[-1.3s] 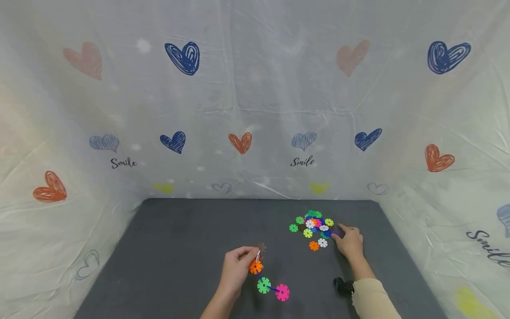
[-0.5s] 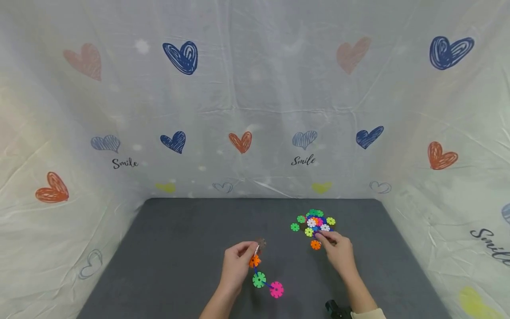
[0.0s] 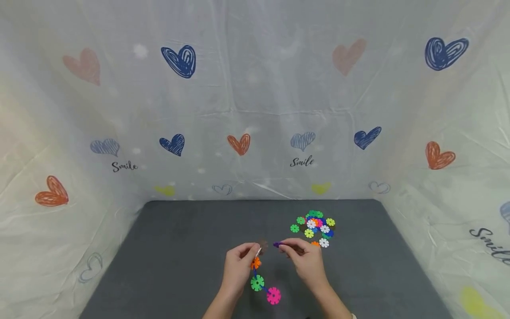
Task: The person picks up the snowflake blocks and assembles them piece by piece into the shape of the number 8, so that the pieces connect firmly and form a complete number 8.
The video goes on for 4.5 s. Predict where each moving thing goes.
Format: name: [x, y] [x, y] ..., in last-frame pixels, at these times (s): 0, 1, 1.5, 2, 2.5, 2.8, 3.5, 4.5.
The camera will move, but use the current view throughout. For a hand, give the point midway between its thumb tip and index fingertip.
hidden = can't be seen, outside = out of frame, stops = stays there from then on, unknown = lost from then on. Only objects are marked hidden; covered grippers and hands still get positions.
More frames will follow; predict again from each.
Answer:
multicolored snowflake block chain: [257, 283] [259, 291] [267, 288] stops
purple snowflake block: [277, 245] [274, 255] [260, 251] [259, 248] [260, 249] [259, 250] [269, 250] [270, 252]
yellow snowflake block: [309, 233] [309, 233] [309, 233] [309, 233] [300, 235] [294, 237] [275, 242] [277, 244]
left hand: [259, 246] [265, 255] [259, 254] [258, 250] [258, 250] [258, 252] [262, 252] [265, 254]
right hand: [279, 246] [275, 255] [291, 234] [307, 233] [299, 236] [291, 235] [274, 239] [277, 242]

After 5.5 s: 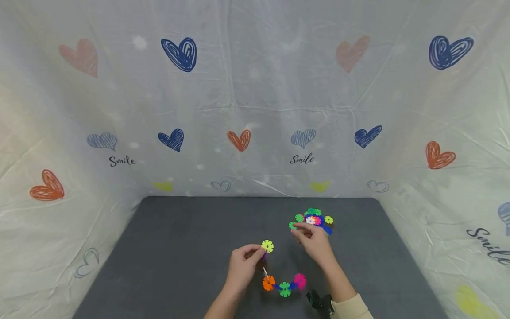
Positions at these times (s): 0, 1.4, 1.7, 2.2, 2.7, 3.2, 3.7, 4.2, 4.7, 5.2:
multicolored snowflake block chain: [273, 280] [265, 278] [265, 280] [266, 284] [270, 279] [268, 274] [267, 273] [265, 274] stops
yellow snowflake block: [267, 246] [261, 243] [263, 245] [265, 248] [258, 248] [253, 245] [252, 244] [257, 245] [262, 247] [264, 248]
orange snowflake block: hidden [274, 242] [273, 243] [274, 246] [264, 243] [257, 238] [257, 237] [264, 240] [269, 243] [272, 247]
white snowflake block: [324, 241] [324, 241] [324, 241] [324, 241] [321, 243] [318, 244] [315, 243] [281, 241] stops
left hand: [264, 249] [257, 244] [260, 245] [263, 249] [259, 247] [253, 244] [253, 243] [257, 242] [262, 245] [265, 248]
right hand: [290, 232] [275, 244] [273, 245] [271, 248] [305, 239] [319, 248] [312, 244] [281, 239] stops

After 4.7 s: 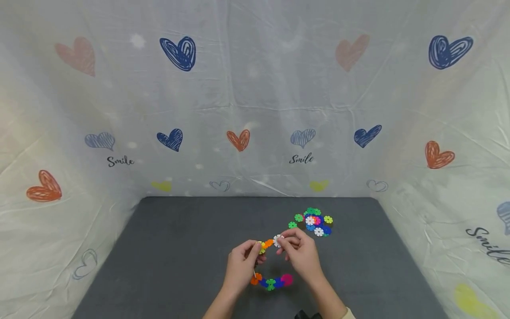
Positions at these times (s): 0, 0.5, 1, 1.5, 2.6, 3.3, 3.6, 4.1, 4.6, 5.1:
multicolored snowflake block chain: [264, 273] [263, 272] [264, 268] [265, 269] [275, 282] [272, 271] [272, 270] [270, 275] [269, 281] [268, 286]
yellow snowflake block: [261, 247] [264, 248] [264, 244] [265, 246] [257, 263] [251, 257] [251, 256] [254, 258] [256, 262] [255, 265]
orange snowflake block: [269, 244] [272, 248] [273, 244] [273, 247] [260, 255] [252, 247] [252, 246] [255, 247] [259, 252] [260, 255]
white snowflake block: [278, 240] [280, 243] [280, 239] [282, 241] [263, 246] [253, 239] [253, 237] [258, 240] [263, 244] [264, 248]
white snowflake block: [319, 231] [319, 231] [319, 231] [319, 231] hidden [314, 234] [307, 225] [272, 235] [272, 242] [273, 246]
left hand: [262, 246] [264, 248] [265, 246] [267, 248] [261, 247] [252, 241] [251, 241] [255, 240] [261, 244] [263, 248]
right hand: [277, 239] [278, 241] [280, 239] [280, 241] [302, 233] [317, 235] [308, 228] [272, 238] [269, 243] [272, 248]

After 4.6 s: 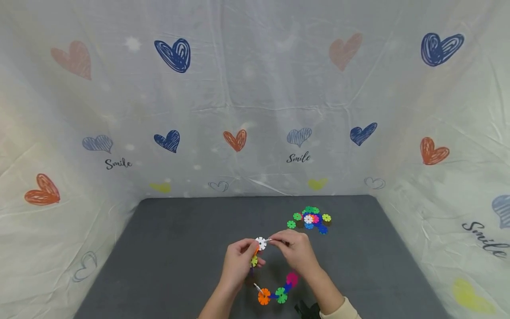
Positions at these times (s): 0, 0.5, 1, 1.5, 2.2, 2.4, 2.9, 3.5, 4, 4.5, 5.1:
multicolored snowflake block chain: [268, 280] [266, 284] [270, 278] [270, 276] [270, 277] [269, 278] [271, 281] [281, 278] [277, 278] stops
purple snowflake block: [255, 270] [256, 272] [256, 275] [255, 272] [256, 271] [254, 272] hidden hidden [269, 289] stops
yellow snowflake block: [254, 261] [254, 264] [252, 263] [251, 261] [254, 261] [254, 261] [257, 265] [269, 277] [261, 280] stops
orange snowflake block: [257, 251] [258, 254] [254, 255] [253, 251] [257, 252] [257, 252] [262, 259] [269, 267] [260, 270] stops
white snowflake block: [261, 243] [262, 247] [255, 246] [255, 242] [260, 242] [260, 243] [261, 247] [268, 258] [257, 261] [253, 258] [254, 258]
white snowflake block: [269, 240] [271, 244] [263, 240] [262, 236] [269, 238] [269, 240] [270, 245] [272, 249] [261, 251] [256, 248] [257, 248]
blue snowflake block: [323, 229] [323, 229] [323, 229] [321, 233] [278, 234] [278, 235] [277, 242] [276, 242] [265, 243] [260, 239] [261, 239]
green snowflake block: hidden hidden hidden hidden [322, 230] [322, 230] [322, 230] [322, 230] [321, 230] [321, 230] [282, 232]
left hand: [259, 243] [261, 247] [254, 246] [253, 242] [257, 241] [259, 242] [259, 244] [268, 248] [262, 244] stops
right hand: [267, 242] [270, 247] [313, 231] [320, 235] [276, 232] [274, 233] [272, 238] [273, 237] [300, 225] [321, 232] [282, 236]

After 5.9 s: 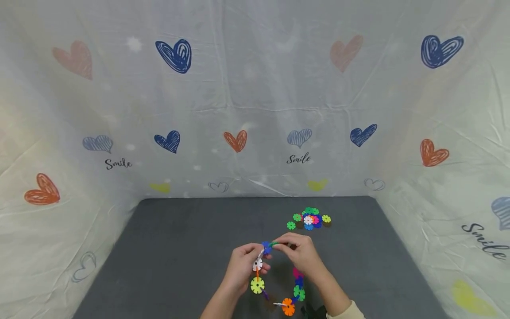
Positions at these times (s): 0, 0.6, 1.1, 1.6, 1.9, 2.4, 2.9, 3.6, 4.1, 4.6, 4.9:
multicolored snowflake block chain: [276, 286] [270, 280] [271, 280] [271, 280] [271, 281] [271, 283] [278, 282] [272, 286] [269, 283] [271, 276] [274, 271]
purple snowflake block: [265, 295] [260, 292] [261, 291] [261, 292] [261, 292] [261, 295] [266, 299] [273, 304] [270, 300] hidden hidden
yellow snowflake block: [257, 285] [252, 283] [253, 283] [252, 282] [252, 282] [253, 286] [273, 296] [264, 301] [260, 298] [261, 287] [259, 281]
orange snowflake block: [257, 275] [251, 272] [252, 272] [252, 272] [252, 272] [254, 275] [269, 288] [260, 292] [256, 288] [259, 281] hidden
white snowflake block: [257, 264] [251, 262] [251, 262] [251, 262] [251, 262] [255, 265] [263, 279] [255, 284] [252, 281] [257, 276] hidden
white snowflake block: [261, 254] [254, 252] [255, 252] [255, 252] [255, 252] [258, 255] [265, 267] hidden hidden hidden hidden
blue snowflake block: [267, 247] [259, 245] [260, 245] [259, 245] [260, 245] [263, 249] [267, 259] [260, 263] [256, 260] [260, 256] [262, 254]
green snowflake block: [274, 243] [266, 241] [268, 242] [268, 241] [268, 241] [269, 245] [270, 252] [264, 252] [259, 251] [268, 250] [272, 249]
yellow snowflake block: [326, 219] [326, 219] [325, 219] [312, 220] [285, 237] [277, 243] [276, 246] [273, 248] [312, 242] stops
brown snowflake block: [327, 225] [327, 225] [327, 225] [327, 225] [327, 225] [327, 225] [327, 225] [327, 225] [327, 225] [327, 228] [311, 229]
right hand: [271, 246] [324, 220] [327, 220] [310, 224] [281, 235] [274, 241] [274, 243] [272, 246] [313, 234] [326, 230] [310, 231]

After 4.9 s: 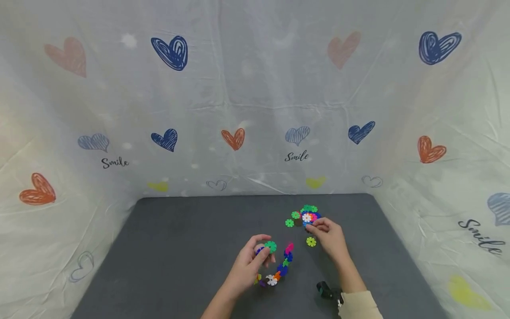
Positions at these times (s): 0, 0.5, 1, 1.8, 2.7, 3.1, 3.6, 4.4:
green snowflake block: [271, 247] [272, 247] [272, 250] [274, 251] [262, 241] [266, 244] [268, 244] [270, 247]
brown snowflake block: [309, 227] [282, 246] [279, 247] [285, 243] hidden hidden hidden hidden
light green snowflake block: [289, 223] [289, 223] [289, 223] [289, 223] [289, 223] [290, 217] [278, 240] [277, 243]
right hand: [309, 228] [282, 242] [280, 244] [289, 239] [289, 224] [289, 222] [279, 241] [278, 246]

